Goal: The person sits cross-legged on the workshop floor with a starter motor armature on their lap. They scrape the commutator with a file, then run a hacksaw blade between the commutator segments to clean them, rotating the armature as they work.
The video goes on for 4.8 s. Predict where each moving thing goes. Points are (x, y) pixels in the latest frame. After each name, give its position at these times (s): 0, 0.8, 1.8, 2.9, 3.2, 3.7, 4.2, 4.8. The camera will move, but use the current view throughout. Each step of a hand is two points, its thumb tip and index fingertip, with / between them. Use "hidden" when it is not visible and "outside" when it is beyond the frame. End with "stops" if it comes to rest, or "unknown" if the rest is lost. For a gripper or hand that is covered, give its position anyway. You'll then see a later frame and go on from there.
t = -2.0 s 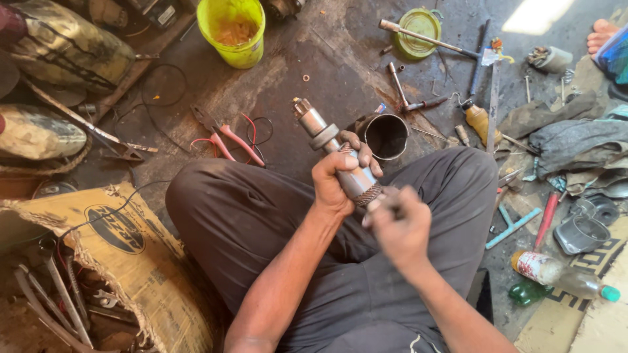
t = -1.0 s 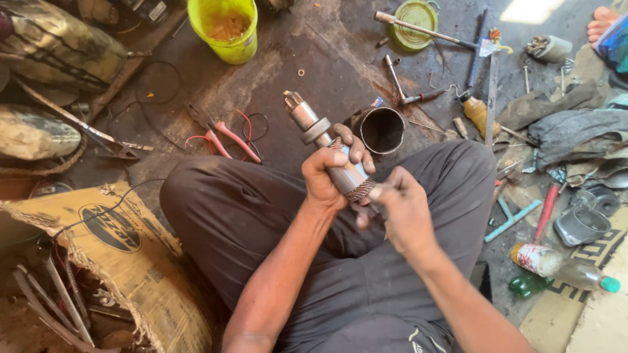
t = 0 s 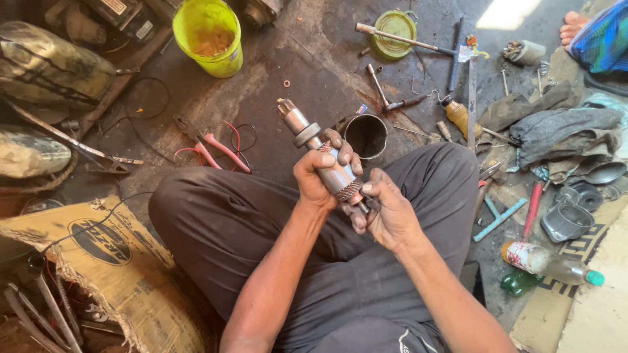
starter motor armature: (327, 164) (343, 155) (334, 159) (335, 165) (334, 164) (331, 158) stops
left hand: (327, 160)/(336, 145) (351, 144)/(352, 136) (339, 153)/(344, 144) (338, 161)/(348, 149) (336, 158)/(347, 147) (334, 153)/(345, 141) (330, 155)/(340, 142) (328, 155)/(340, 143)
right hand: (364, 184)/(371, 186) (373, 193)/(384, 190) (370, 184)/(381, 187) (361, 209)/(371, 210) (365, 204)/(374, 204) (362, 199)/(374, 198) (360, 199)/(372, 201) (359, 190)/(372, 194)

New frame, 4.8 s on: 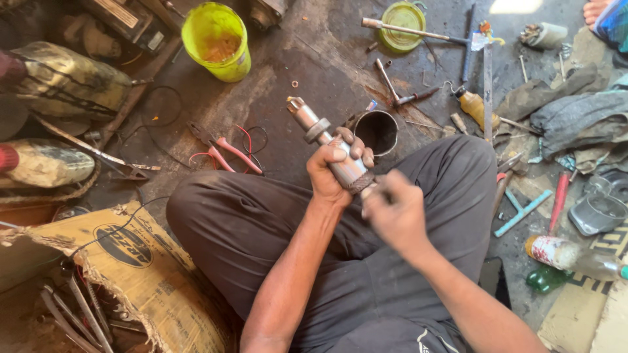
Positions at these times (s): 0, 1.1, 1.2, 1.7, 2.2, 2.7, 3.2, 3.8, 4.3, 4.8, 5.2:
starter motor armature: (339, 158) (356, 158) (350, 160) (347, 160) (345, 161) (344, 159) (354, 154) (345, 161) stops
reddish sandpaper piece: hidden hidden hidden hidden hidden hidden hidden (381, 212) (376, 216) (373, 216) (391, 223)
left hand: (338, 153)/(349, 140) (367, 144)/(364, 139) (359, 155)/(360, 141) (355, 159)/(360, 144) (349, 159)/(357, 145) (349, 161)/(357, 146) (368, 159)/(364, 133) (351, 157)/(352, 146) (350, 156)/(356, 144) stops
right hand: (370, 186)/(384, 190) (382, 201)/(391, 197) (374, 202)/(384, 200) (372, 204)/(382, 204) (377, 204)/(382, 199) (378, 197)/(390, 203) (388, 194)/(395, 192) (384, 184)/(394, 185) (387, 185)/(394, 188) (381, 189)/(389, 190) (387, 190)/(388, 187)

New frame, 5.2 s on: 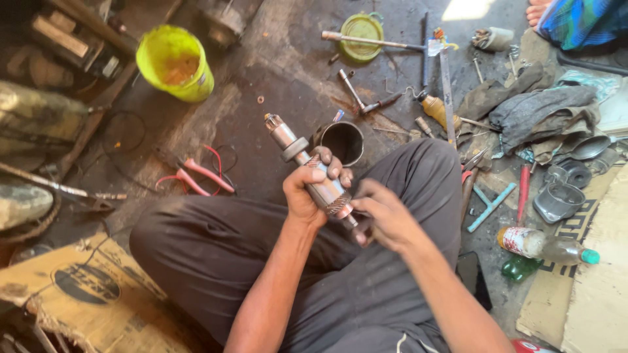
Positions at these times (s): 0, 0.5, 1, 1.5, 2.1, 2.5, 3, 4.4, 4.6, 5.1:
starter motor armature: (314, 176) (310, 159) (314, 151) (330, 155) stops
cylindrical metal motor housing: (341, 143) (341, 143) (336, 164) (342, 157) (342, 157) (342, 157) (342, 157) hidden hidden hidden
hacksaw blade: (447, 98) (447, 98) (447, 98) (447, 98) (442, 93) (494, 146) (571, 224) (421, 267) stops
reddish sandpaper piece: (363, 231) (478, 145) stops
left hand: (317, 173)/(324, 161) (323, 148)/(317, 148) (334, 147)/(303, 146) (334, 160)/(307, 146) (333, 205)/(346, 150) (338, 195)/(336, 146) (364, 205)/(360, 182) (349, 187)/(355, 166) stops
right hand: (356, 200)/(357, 197) (388, 114)/(385, 101) (352, 140)/(338, 139) (407, 163)/(391, 160) (428, 94)/(449, 95) (459, 209)/(454, 205) (570, 223)/(569, 220) (369, 206)/(367, 190) stops

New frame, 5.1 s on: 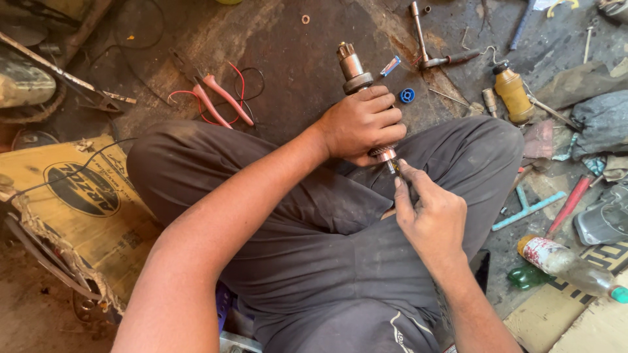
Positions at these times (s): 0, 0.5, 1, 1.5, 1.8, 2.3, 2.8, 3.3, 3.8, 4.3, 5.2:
hacksaw blade: (430, 260) (424, 258) (422, 260) (430, 265) (433, 266) (439, 266) (463, 270) (578, 209) (479, 264) (477, 264) (419, 261)
right hand: (398, 179)/(401, 163) (395, 174)/(395, 163) (394, 176)/(395, 162) (399, 174)/(399, 163) (398, 174)/(401, 163) (399, 173)/(401, 163) (417, 181)/(422, 155) (513, 215)/(504, 198) (401, 172)/(416, 150) (402, 165)/(405, 158) (395, 162)/(397, 155)

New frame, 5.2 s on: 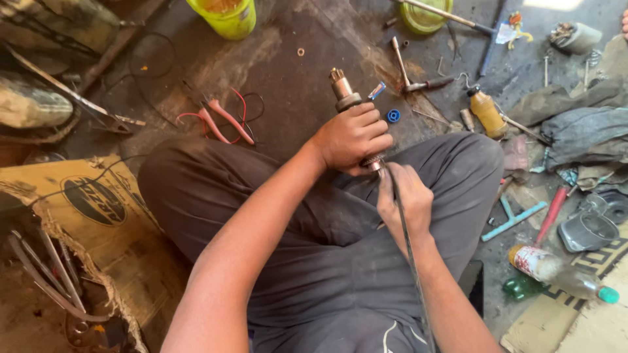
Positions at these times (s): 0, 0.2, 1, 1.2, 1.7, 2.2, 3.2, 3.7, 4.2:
hacksaw blade: (410, 255) (411, 259) (430, 259) (439, 255) (425, 253) (404, 216) (437, 249) (440, 248) (436, 245)
right hand: (385, 170)/(386, 164) (386, 171)/(387, 164) (391, 180)/(393, 176) (392, 178)/(398, 173) (389, 175)/(390, 168) (389, 169)/(388, 162) (396, 178)/(404, 160) (396, 176)/(398, 163) (393, 174)/(394, 165)

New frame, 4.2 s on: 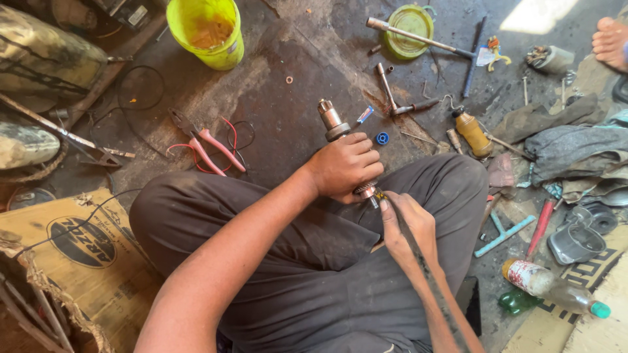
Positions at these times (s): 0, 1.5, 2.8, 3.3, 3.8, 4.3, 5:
hacksaw blade: (427, 273) (412, 279) (478, 297) (400, 288) (462, 278) (457, 276) (441, 271)
left hand: (365, 193)/(368, 173) (367, 195)/(369, 174) (362, 202)/(387, 161) (367, 224)/(370, 221) (372, 156)/(315, 141) (376, 159)/(336, 140) (374, 154)/(320, 136)
right hand: (382, 202)/(383, 193) (384, 203)/(383, 195) (444, 227)/(446, 204) (409, 255)/(402, 228) (405, 224)/(398, 191) (390, 221)/(382, 195) (388, 225)/(378, 195)

